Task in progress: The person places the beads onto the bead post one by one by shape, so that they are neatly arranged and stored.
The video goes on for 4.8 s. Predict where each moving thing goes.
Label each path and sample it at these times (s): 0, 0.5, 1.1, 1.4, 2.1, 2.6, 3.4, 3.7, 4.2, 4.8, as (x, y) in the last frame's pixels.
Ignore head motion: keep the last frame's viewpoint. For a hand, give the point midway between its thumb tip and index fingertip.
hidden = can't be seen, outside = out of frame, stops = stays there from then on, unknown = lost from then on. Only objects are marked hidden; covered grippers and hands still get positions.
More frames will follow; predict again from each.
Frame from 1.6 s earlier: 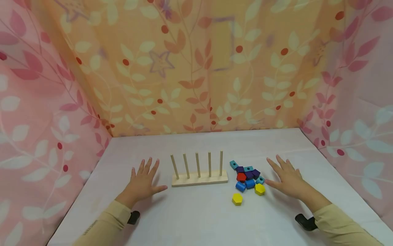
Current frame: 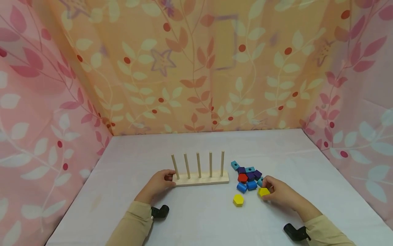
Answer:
yellow hexagonal bead: (263, 193) (263, 191) (255, 173) (246, 159) (223, 141) (203, 141) (175, 151) (173, 153) (174, 153) (174, 157)
right hand: (262, 194) (261, 193) (254, 173) (246, 161) (223, 142) (203, 143) (175, 152) (173, 154) (174, 155) (174, 159)

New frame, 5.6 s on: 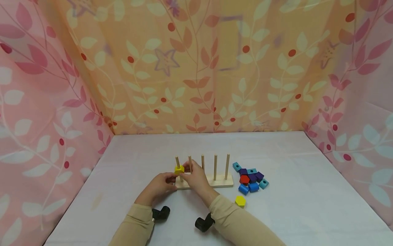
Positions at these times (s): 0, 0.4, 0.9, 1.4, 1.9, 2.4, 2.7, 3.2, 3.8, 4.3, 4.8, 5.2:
yellow hexagonal bead: (179, 170) (180, 175) stops
yellow hexagonal bead: (241, 202) (241, 202) (241, 202) (241, 202) (241, 202) (241, 202) (241, 202) (241, 202) (241, 202) (240, 204) (239, 202) (236, 187)
right hand: (180, 171) (181, 176) (183, 179) (184, 179) (183, 177) (189, 169) (202, 170) (234, 176) (239, 199) (239, 205) (238, 205) (234, 192)

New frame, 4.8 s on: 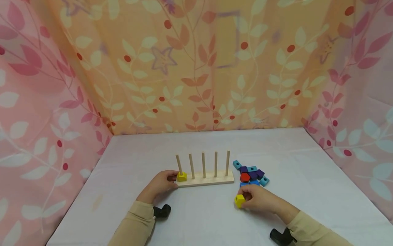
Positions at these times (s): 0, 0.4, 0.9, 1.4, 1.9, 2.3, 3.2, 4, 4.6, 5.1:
yellow hexagonal bead: (240, 201) (236, 186) (220, 168) (193, 158) (179, 153) (177, 148) (176, 152) (178, 158) (180, 168) (181, 172)
right hand: (239, 204) (235, 191) (218, 172) (192, 161) (177, 155) (176, 150) (174, 153) (178, 158) (180, 168) (181, 172)

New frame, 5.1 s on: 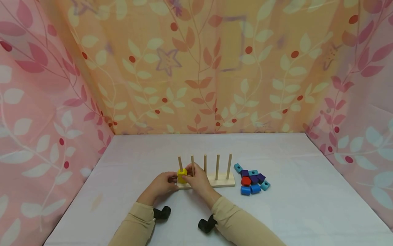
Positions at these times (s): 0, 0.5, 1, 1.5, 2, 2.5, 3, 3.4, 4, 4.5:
right hand: (183, 174) (184, 172) (192, 173) (209, 176) (236, 173) (247, 177) (246, 181) (247, 181) (246, 184) (244, 184)

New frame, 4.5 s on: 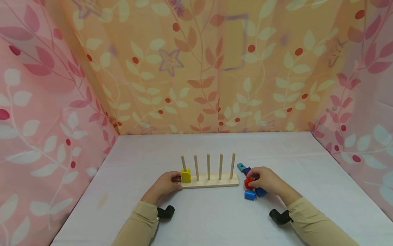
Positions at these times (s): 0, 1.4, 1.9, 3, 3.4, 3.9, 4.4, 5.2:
red hexagonal bead: (249, 183) (221, 146) (196, 150) (182, 153) (181, 154) (183, 159) (184, 164) (185, 168)
right hand: (247, 183) (219, 145) (194, 150) (179, 153) (179, 152) (183, 156) (184, 164) (185, 168)

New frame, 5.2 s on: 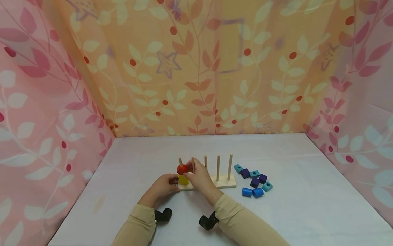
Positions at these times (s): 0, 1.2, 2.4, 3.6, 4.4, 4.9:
purple square bead: (263, 179) (263, 179) (263, 178) (249, 156) (220, 142) (205, 145)
right hand: (183, 170) (224, 168) (262, 178) (249, 154) (219, 144) (204, 148)

